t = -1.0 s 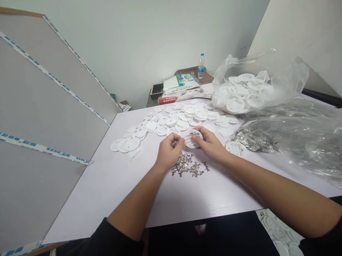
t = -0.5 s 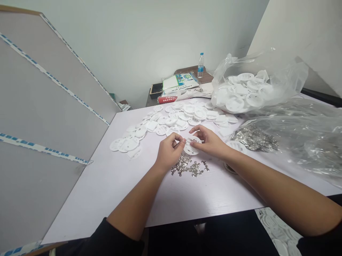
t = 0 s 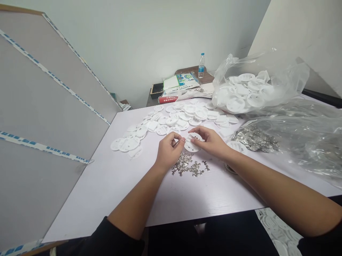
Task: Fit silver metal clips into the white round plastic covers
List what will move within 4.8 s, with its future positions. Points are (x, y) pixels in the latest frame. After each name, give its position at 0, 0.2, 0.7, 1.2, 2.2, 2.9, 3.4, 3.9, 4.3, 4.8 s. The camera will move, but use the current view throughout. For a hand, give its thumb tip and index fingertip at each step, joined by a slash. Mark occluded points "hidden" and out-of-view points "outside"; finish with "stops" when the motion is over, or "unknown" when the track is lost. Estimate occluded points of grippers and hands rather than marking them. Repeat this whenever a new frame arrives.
thin metal tool: (176, 142) (176, 142) (178, 143) (175, 143) (175, 143) (175, 143) (175, 142) (175, 142) (184, 142) (186, 143)
left hand: (185, 139)/(181, 143) (184, 139)/(181, 143) (186, 141)/(183, 145) (183, 140)/(180, 145) (182, 137)/(180, 143) (182, 137)/(180, 143) (183, 136)/(179, 141) (188, 139)/(184, 143) (180, 145)/(186, 144) (181, 146)/(188, 147)
right hand: (191, 140)/(189, 134) (192, 140)/(191, 133) (193, 137)/(195, 134) (191, 138)/(196, 133) (188, 140)/(190, 134) (189, 140)/(190, 134) (188, 140)/(191, 134) (185, 149)/(185, 130) (187, 154)/(186, 138) (187, 155)/(189, 143)

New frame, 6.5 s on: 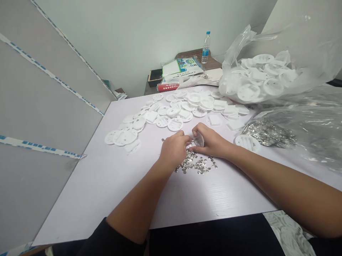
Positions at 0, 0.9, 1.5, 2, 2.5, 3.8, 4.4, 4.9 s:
white round plastic cover: (198, 140) (199, 137) (198, 127) (196, 129) (196, 131) (199, 129) (198, 128) (192, 131)
thin metal tool: (191, 139) (191, 137) (180, 133) (177, 135) (175, 137) hidden hidden (173, 132)
small silver metal clip: hidden hidden hidden hidden hidden hidden (184, 136) (179, 129)
left hand: (186, 142)/(189, 146) (185, 139)/(191, 138) (191, 132)/(188, 132) (193, 134)/(190, 131) (194, 138)/(188, 135) (187, 143)/(189, 145) (179, 136)/(184, 138) (181, 131)/(182, 131)
right hand: (191, 149)/(195, 138) (190, 144)/(197, 132) (197, 129)/(195, 126) (197, 126)/(197, 134) (195, 129)/(203, 136) (196, 129)/(197, 125) (198, 131)/(196, 128) (196, 139)/(194, 136)

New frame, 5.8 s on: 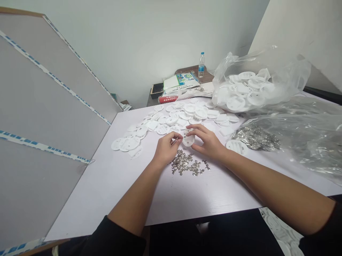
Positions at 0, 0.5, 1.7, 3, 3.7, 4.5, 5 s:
thin metal tool: (175, 140) (174, 140) (169, 138) (168, 138) (169, 138) (185, 147) (186, 147)
left hand: (180, 140)/(182, 140) (181, 141)/(177, 135) (185, 140)/(179, 137) (185, 145)/(178, 143) (186, 146)/(179, 146) (183, 147)/(187, 148) (182, 148)/(186, 150)
right hand: (191, 143)/(186, 138) (191, 144)/(184, 138) (191, 144)/(190, 136) (193, 148)/(192, 137) (192, 150)/(191, 141) (196, 148)/(188, 143) (196, 148)/(189, 143)

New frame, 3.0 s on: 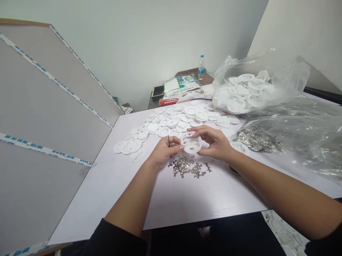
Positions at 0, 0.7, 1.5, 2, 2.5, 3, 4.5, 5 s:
thin metal tool: (169, 141) (171, 141) (187, 149) (188, 149) (188, 149) (188, 148) (187, 147) (187, 146)
left hand: (186, 148)/(179, 146) (188, 149)/(180, 148) (184, 149)/(188, 150) (184, 150)/(187, 152) (183, 150)/(186, 153) (183, 150)/(185, 154) (182, 148)/(187, 148) (181, 148)/(185, 151)
right hand: (194, 151)/(193, 139) (194, 153)/(192, 143) (197, 150)/(189, 145) (197, 150)/(190, 145) (197, 151)/(191, 146) (196, 151)/(192, 147) stops

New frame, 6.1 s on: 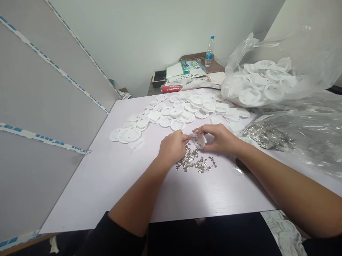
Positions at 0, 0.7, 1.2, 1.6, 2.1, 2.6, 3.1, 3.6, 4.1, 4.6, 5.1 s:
white round plastic cover: (199, 139) (199, 140) (198, 141) (198, 140) (199, 128) (198, 134) (202, 138) (200, 137) (201, 139) (201, 137) (204, 129)
thin metal tool: (191, 137) (190, 138) (190, 138) (191, 138) (181, 134) (185, 129) (188, 132) (185, 129) (180, 136) stops
left hand: (184, 140)/(192, 137) (184, 141)/(192, 138) (182, 145)/(188, 144) (184, 145)/(189, 144) (192, 133)/(192, 128) (196, 133)/(190, 136) (200, 136)/(191, 140) (196, 133)/(191, 138) (196, 138)/(191, 140) (195, 135)/(193, 138) (190, 131)/(189, 132)
right hand: (203, 147)/(200, 141) (202, 146)/(200, 141) (201, 147)/(199, 142) (201, 147)/(199, 142) (198, 127)/(201, 130) (196, 129)/(198, 134) (194, 137)/(196, 133) (198, 133)/(194, 129) (197, 141)/(195, 136) (199, 139)/(196, 134) (204, 130)/(204, 127)

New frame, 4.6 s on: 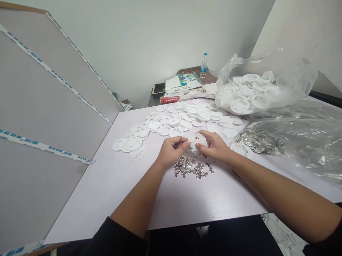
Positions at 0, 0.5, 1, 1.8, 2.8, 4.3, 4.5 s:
white round plastic cover: (197, 144) (200, 137) hidden hidden hidden hidden hidden
white round plastic cover: (212, 128) (212, 128) (212, 128) (208, 138) (213, 161) (199, 142) (198, 146)
thin metal tool: (178, 144) (178, 142) (176, 142) (190, 150) (197, 156) (184, 140) (184, 141)
left hand: (192, 143)/(191, 145) (187, 139)/(187, 140) (183, 138)/(184, 140) (189, 154)/(194, 155) (194, 158)/(196, 162) (190, 142)/(188, 143) (189, 142)/(187, 145)
right hand: (195, 146)/(193, 141) (200, 138)/(200, 135) (251, 76)/(261, 73) (202, 139)/(198, 135) (200, 146)/(197, 142) (194, 143)/(192, 137) (194, 143)/(197, 141)

